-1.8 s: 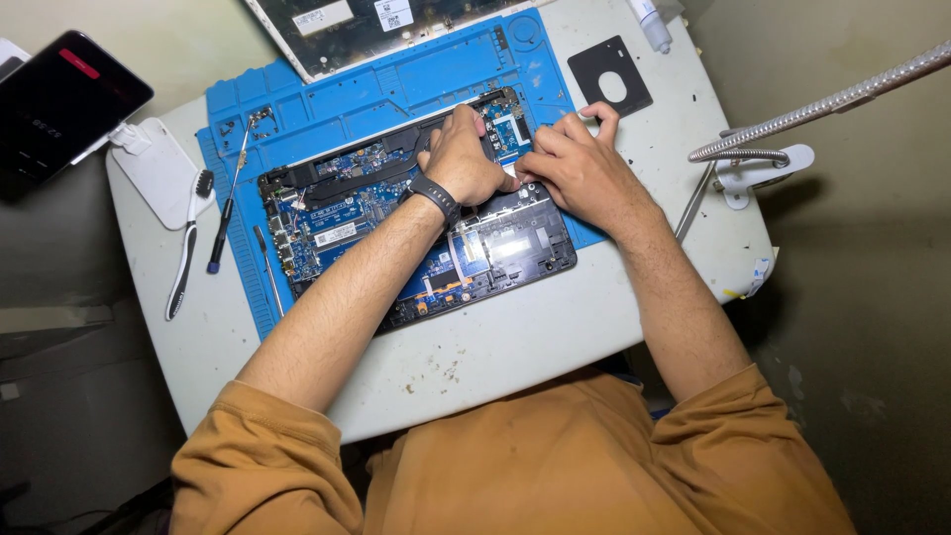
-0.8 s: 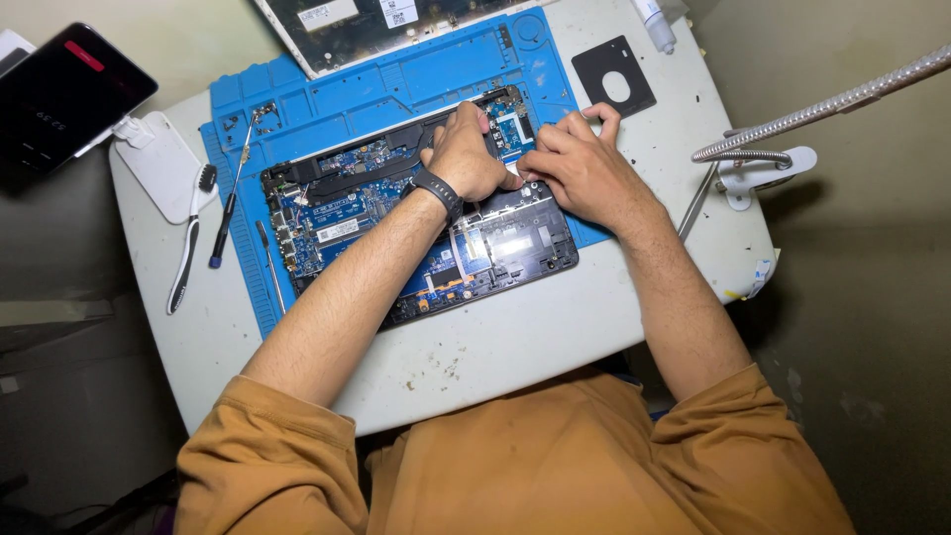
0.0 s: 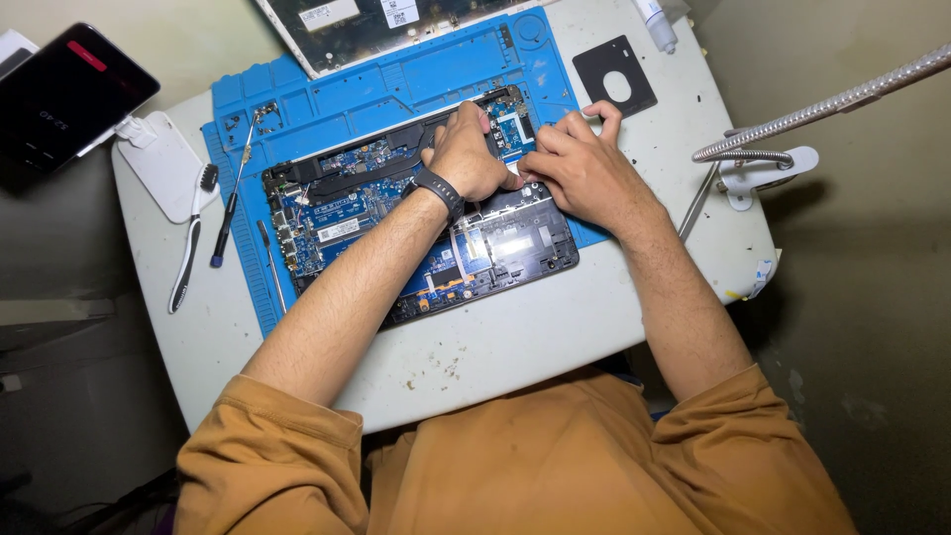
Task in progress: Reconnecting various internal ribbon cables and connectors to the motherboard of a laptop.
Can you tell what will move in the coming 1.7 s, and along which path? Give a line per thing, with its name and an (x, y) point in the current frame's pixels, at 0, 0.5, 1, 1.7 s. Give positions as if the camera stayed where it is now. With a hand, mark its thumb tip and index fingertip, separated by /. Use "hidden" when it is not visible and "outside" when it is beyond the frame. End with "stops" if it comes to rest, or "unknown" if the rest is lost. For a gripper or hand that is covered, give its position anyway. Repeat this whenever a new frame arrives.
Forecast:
right hand: (524, 171)/(532, 169) (522, 174)/(536, 173) (523, 175)/(535, 175) (538, 157)/(540, 152)

